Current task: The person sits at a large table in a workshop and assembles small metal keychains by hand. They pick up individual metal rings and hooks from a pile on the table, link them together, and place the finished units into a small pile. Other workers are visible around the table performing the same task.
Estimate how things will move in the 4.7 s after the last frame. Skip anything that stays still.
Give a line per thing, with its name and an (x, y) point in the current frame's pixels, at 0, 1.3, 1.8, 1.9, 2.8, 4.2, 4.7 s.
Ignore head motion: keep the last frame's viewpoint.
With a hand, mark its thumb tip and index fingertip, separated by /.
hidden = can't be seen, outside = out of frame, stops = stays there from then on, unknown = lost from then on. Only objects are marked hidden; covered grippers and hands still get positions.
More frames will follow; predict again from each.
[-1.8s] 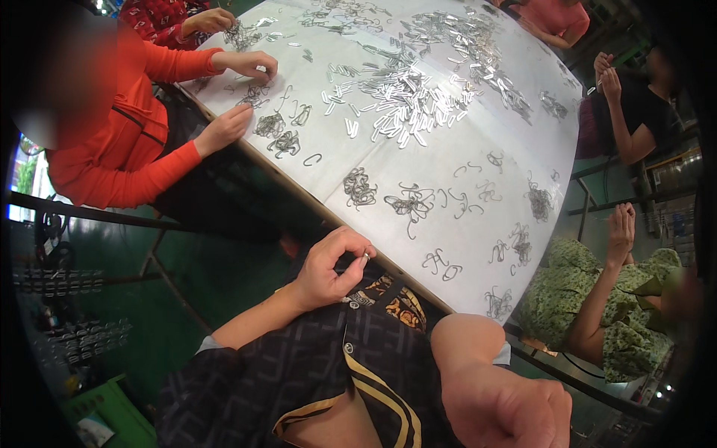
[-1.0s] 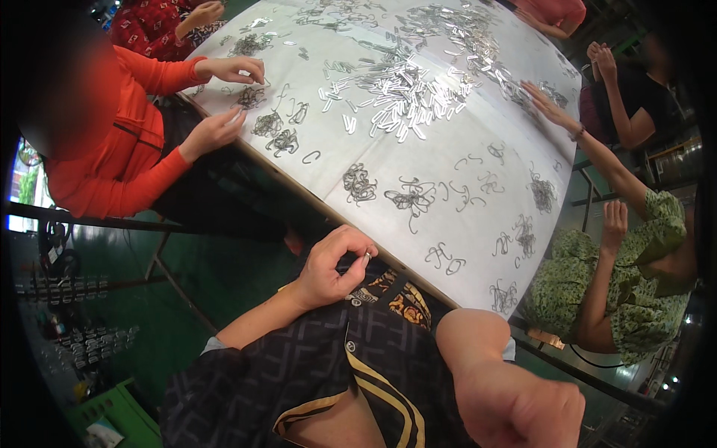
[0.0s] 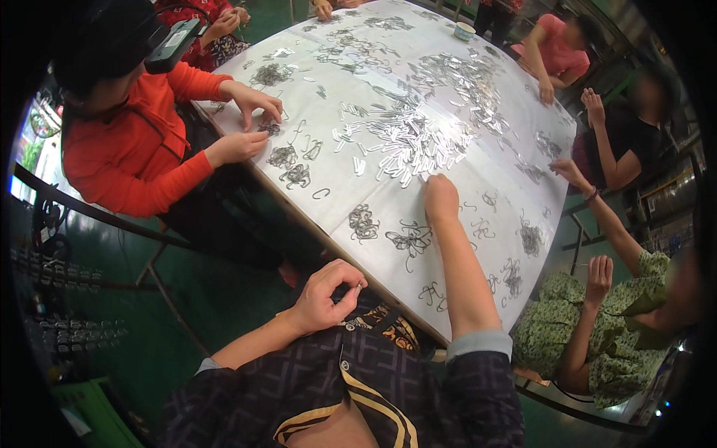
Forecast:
metal chain of links and hooks: (360, 287) (373, 285) (373, 286) (374, 286) (372, 286) (376, 280) (367, 277)
curved wire hook: hidden hidden hidden hidden (408, 222) (380, 258) (370, 259)
left hand: (354, 288)/(356, 284) (383, 241)/(384, 238) (402, 230)/(403, 228) (403, 226)/(403, 224) (402, 226)/(400, 228) (375, 267)/(373, 265) (362, 268)/(368, 262)
right hand: (423, 186)/(428, 186) (377, 290)/(377, 286) (378, 291)/(378, 287) (378, 290)/(378, 287) (375, 291)/(376, 287) (380, 287)/(382, 284) (372, 279)/(375, 275)

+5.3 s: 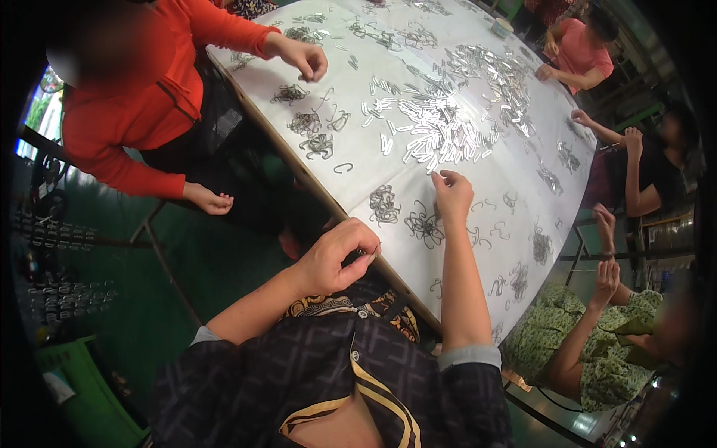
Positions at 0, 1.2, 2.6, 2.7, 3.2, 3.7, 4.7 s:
metal chain of links and hooks: (373, 253) (391, 245) (390, 265) (390, 265) (388, 263) (384, 256) (381, 262)
flat oval silver link: (435, 167) (393, 241) hidden hidden hidden hidden hidden
left hand: (366, 256)/(369, 253) (378, 259)/(378, 254) (418, 206)/(417, 204) (419, 204)/(418, 201) (393, 235)/(389, 235) (377, 248)/(375, 244) (382, 267)/(380, 263)
right hand: (434, 176)/(443, 174) (395, 246)/(396, 245) (392, 267)/(396, 266) (393, 268)/(396, 266) (394, 263)/(397, 261) (388, 258)/(390, 255) (425, 174)/(428, 168)

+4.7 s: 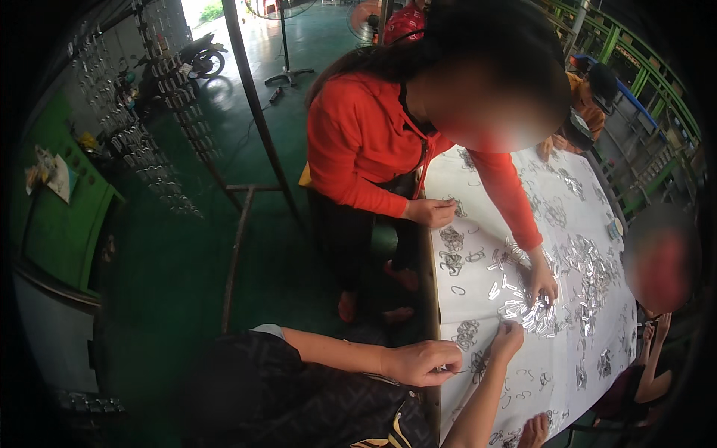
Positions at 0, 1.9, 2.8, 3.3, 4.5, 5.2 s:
metal chain of links and hooks: (450, 371) (440, 383) (434, 388) stops
left hand: (448, 375)/(449, 371) (474, 354)/(474, 353) (473, 375)/(477, 375) (486, 356)/(488, 355) (466, 392)/(468, 391) (484, 361)/(484, 360)
right hand: (501, 326)/(506, 323) (437, 389)/(443, 386) (430, 388)/(437, 388) stops

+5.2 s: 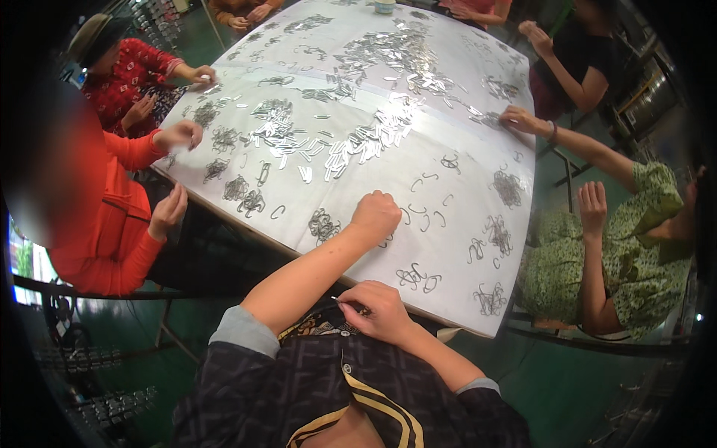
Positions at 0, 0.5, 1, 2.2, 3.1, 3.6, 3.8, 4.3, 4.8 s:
metal chain of links and hooks: (343, 302) (346, 291) (333, 277) (321, 268) (318, 274) (316, 267) (327, 265) (342, 281) (344, 292)
curved wire hook: hidden (361, 202) (323, 265) hidden hidden hidden hidden hidden hidden
flat oval silver link: hidden hidden hidden hidden (351, 163) (340, 193) (334, 240) (342, 273) hidden
left hand: (382, 217)/(382, 217) (355, 211)/(353, 211) (320, 272)/(314, 269) (304, 269)/(300, 264) (317, 278)/(314, 274) (315, 271)/(312, 268) (325, 272)/(320, 267) (339, 291)/(336, 283) (346, 244)/(349, 239)
right hand: (343, 305)/(343, 301) (351, 297)/(350, 292) (342, 278)/(343, 274) (334, 262)/(336, 256) (350, 170)/(360, 159) (331, 204)/(334, 191) (334, 245)/(336, 231) (344, 277)/(344, 266) (346, 295)/(346, 288)

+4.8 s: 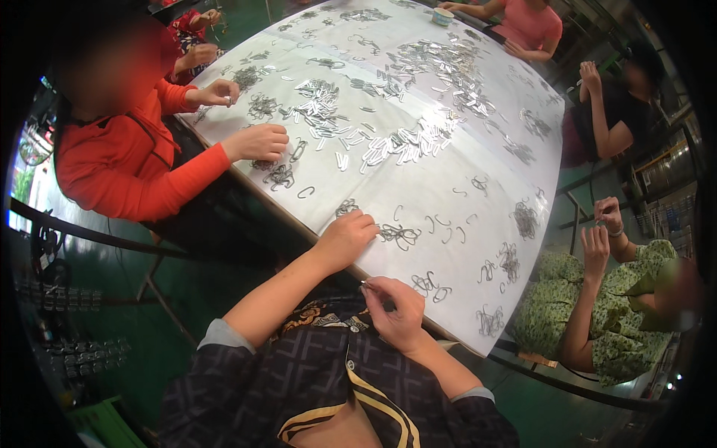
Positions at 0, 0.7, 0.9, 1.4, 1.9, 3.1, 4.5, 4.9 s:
metal chain of links and hooks: (365, 286) (363, 283) (367, 281) (356, 279) (332, 258) (334, 273) (365, 287) (367, 286)
curved wire hook: hidden (383, 223) (371, 242) (360, 260) hidden hidden hidden hidden
left hand: (369, 239)/(373, 235) (379, 217)/(377, 219) (362, 248)/(361, 248) (350, 273)/(349, 268) (326, 263)/(331, 258) (332, 277)/(332, 273) (386, 232)/(389, 228) (392, 221)/(391, 220)
right hand: (365, 289)/(370, 282) (363, 287)/(368, 274) (367, 285)/(375, 269) (362, 278)/(368, 258) (367, 262)/(377, 239) (381, 173)/(380, 171) (368, 290)/(367, 286) (371, 289)/(371, 286)

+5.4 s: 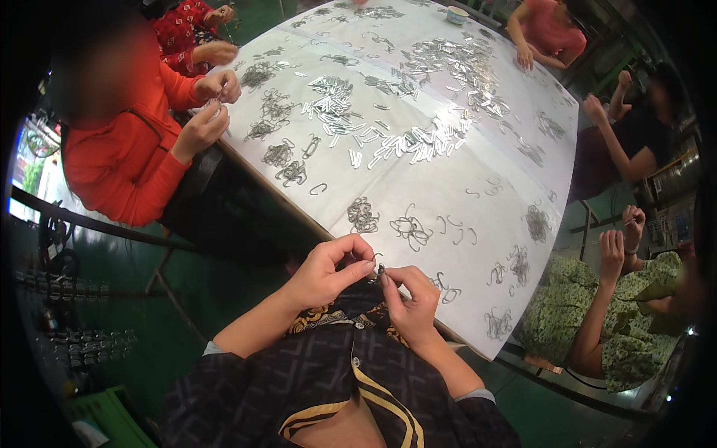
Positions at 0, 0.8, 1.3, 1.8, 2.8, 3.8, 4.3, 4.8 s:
metal chain of links and hooks: (376, 272) (380, 274) (333, 238) (127, 292) (80, 373) hidden hidden hidden
left hand: (371, 265)/(370, 263) (370, 280)/(371, 270) (327, 248)/(327, 235) (77, 199)/(66, 186) unknown
right hand: (385, 277)/(386, 274) (381, 278)/(381, 272) (380, 244)/(384, 222) (377, 260)/(370, 224) (381, 252)/(371, 215) (372, 255)/(367, 218) stops

